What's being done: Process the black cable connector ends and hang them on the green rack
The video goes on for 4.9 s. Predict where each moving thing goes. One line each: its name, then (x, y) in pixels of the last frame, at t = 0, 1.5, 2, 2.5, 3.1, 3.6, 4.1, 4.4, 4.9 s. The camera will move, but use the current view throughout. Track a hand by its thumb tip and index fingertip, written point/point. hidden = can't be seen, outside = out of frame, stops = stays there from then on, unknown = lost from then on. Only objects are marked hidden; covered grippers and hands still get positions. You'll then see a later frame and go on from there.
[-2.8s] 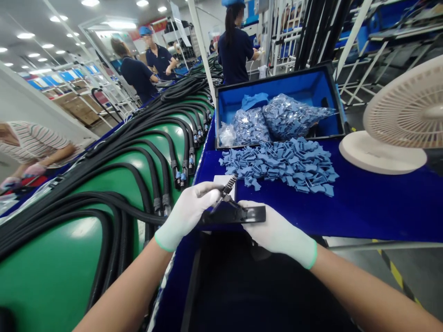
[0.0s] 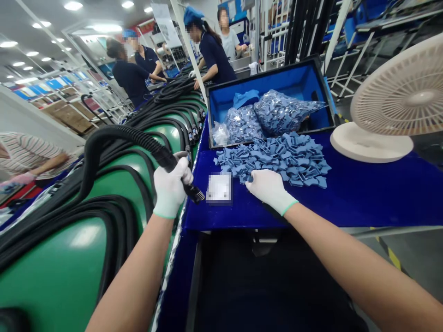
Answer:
black hose with connector end: (166, 160) (138, 207) (149, 263) hidden hidden hidden hidden hidden hidden
black hose with connector end: hidden hidden outside (131, 254) (195, 244) (192, 237) (199, 237) (201, 238) (205, 233)
yellow and black pliers: (270, 199) (270, 199) (270, 199) (270, 199) (263, 198) (220, 215) (226, 216) (229, 215) (233, 215)
small blue plastic clip: (250, 178) (150, 227) (149, 301) hidden hidden hidden hidden hidden hidden
left hand: (189, 160)/(186, 157) (150, 203)/(149, 205) (120, 326)/(118, 304) (115, 234)/(117, 240) (203, 224)/(204, 218) (204, 209)/(206, 203) (207, 210)/(211, 204) (208, 212)/(213, 206) (217, 198)/(219, 189)
right hand: (247, 182)/(254, 182) (208, 188)/(209, 190) (211, 187)/(210, 189) (185, 310)/(163, 266) (272, 208)/(274, 208) (232, 229)/(205, 222) (233, 232)/(217, 226) (235, 227)/(225, 222) (234, 227)/(231, 216)

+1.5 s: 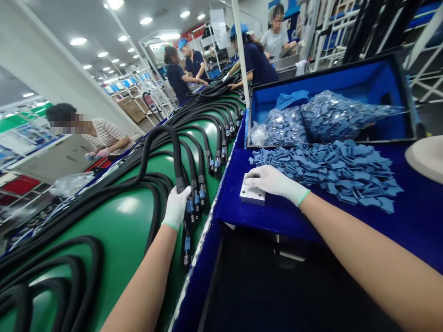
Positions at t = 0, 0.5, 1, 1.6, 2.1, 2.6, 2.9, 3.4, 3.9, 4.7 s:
black hose with connector end: (181, 187) (182, 237) hidden hidden hidden hidden hidden hidden hidden hidden
black hose with connector end: hidden (151, 287) (183, 223) (232, 231) (231, 223) (238, 225) (239, 227) (244, 223) (247, 213) (249, 228)
yellow and black pliers: (322, 206) (322, 206) (322, 206) (306, 204) (271, 208) (271, 212) (269, 212) (270, 213) (285, 202) (309, 216)
small blue plastic clip: (189, 206) (180, 268) hidden hidden hidden hidden hidden hidden hidden hidden
left hand: (193, 186)/(190, 187) (160, 278)/(158, 261) (174, 204)/(171, 209) (242, 214)/(241, 209) (246, 200)/(245, 195) (248, 202)/(251, 198) (250, 204)/(252, 200) (259, 193)/(260, 185) (261, 191)/(255, 179) (270, 228)/(276, 190)
right hand: (247, 182)/(247, 184) (248, 182)/(246, 184) (224, 284)/(206, 241) (315, 218)/(318, 218) (276, 226)/(251, 212) (275, 229)/(258, 220) (273, 226)/(263, 218) (272, 225)/(269, 215) (298, 220)/(288, 208) (282, 240)/(274, 211)

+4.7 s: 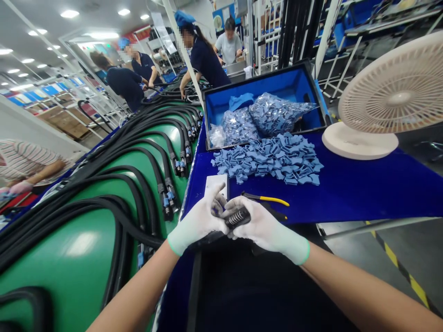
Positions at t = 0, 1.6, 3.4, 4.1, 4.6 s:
black hose with connector end: (208, 234) (186, 158) hidden hidden hidden
black hose with connector end: hidden hidden (149, 242) (207, 230) (202, 222)
yellow and black pliers: (266, 203) (266, 203) (266, 203) (255, 198) (223, 204)
left hand: (229, 227)/(230, 190) (203, 163)/(201, 160) (118, 221)/(116, 220) (209, 211)/(211, 201) (209, 200)/(211, 196)
right hand: (237, 236)/(228, 210) (214, 185)/(210, 183) (195, 285)/(177, 255) (264, 207)/(268, 209) (235, 221)/(212, 211)

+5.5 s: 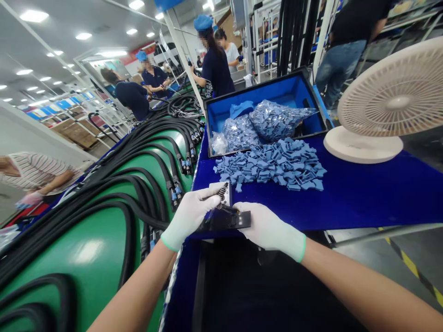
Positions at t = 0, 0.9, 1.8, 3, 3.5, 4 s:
black hose with connector end: (208, 224) (215, 223) (217, 234) (156, 218) (176, 167) (190, 167)
yellow and black pliers: (230, 210) (273, 205) stops
small blue plastic clip: hidden hidden hidden hidden (242, 180) (217, 188)
left hand: (221, 196)/(226, 188) (226, 223)/(235, 212) (232, 231)/(244, 225) (180, 210)/(183, 208) (196, 167)/(194, 164) (206, 173)/(205, 169)
right hand: (242, 222)/(235, 218) (237, 230)/(232, 204) (244, 240)/(229, 211) (230, 206)/(235, 209) (245, 191)/(242, 188) (216, 193)/(217, 194)

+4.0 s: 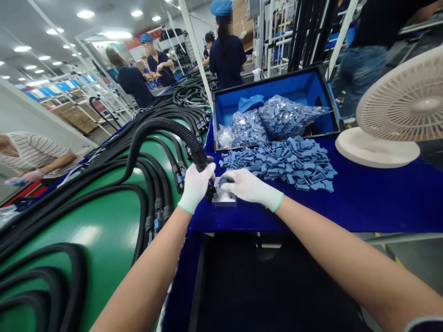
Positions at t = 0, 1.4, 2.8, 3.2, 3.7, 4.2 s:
black hose with connector end: (199, 157) (135, 262) hidden hidden hidden hidden
black hose with connector end: hidden outside (206, 233) (207, 236) (214, 233) (217, 225)
yellow and black pliers: (284, 202) (284, 202) (239, 212) (236, 214) (242, 216) (242, 211)
small blue plastic clip: (223, 182) (129, 302) hidden hidden hidden hidden
left hand: (215, 164)/(213, 160) (59, 314)/(69, 308) (216, 208)/(213, 201) (216, 208)/(217, 202) (226, 199)/(224, 186) (230, 196)/(229, 187)
right hand: (224, 186)/(225, 188) (206, 203)/(205, 203) (254, 224)/(239, 226) (245, 228)/(223, 226) (245, 225)/(239, 221) (247, 222)/(245, 220)

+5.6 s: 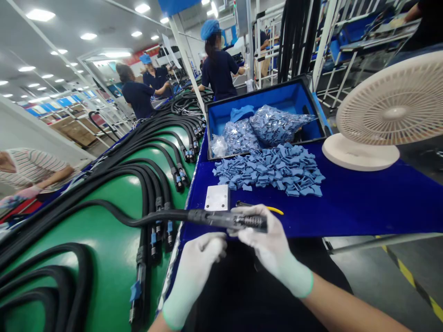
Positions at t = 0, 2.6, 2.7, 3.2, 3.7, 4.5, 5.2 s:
black hose with connector end: (198, 217) (139, 283) (139, 283) (139, 283) hidden hidden hidden
black hose with connector end: hidden outside outside (89, 326) (166, 246) (209, 248) (199, 238)
yellow and black pliers: (263, 207) (263, 207) (263, 207) (263, 207) (263, 207) (251, 210) (222, 217)
left hand: (220, 235)/(223, 237) (102, 324)/(93, 317) (118, 309)/(112, 300) (108, 300)/(107, 301) (154, 236)/(151, 241) (209, 226)/(213, 219) (203, 213)/(207, 205)
right hand: (239, 240)/(242, 219) (208, 201)/(208, 199) (209, 202)/(208, 201) (192, 250)/(188, 245) (209, 273)/(197, 258) (262, 219)/(260, 216) (232, 231)/(210, 225)

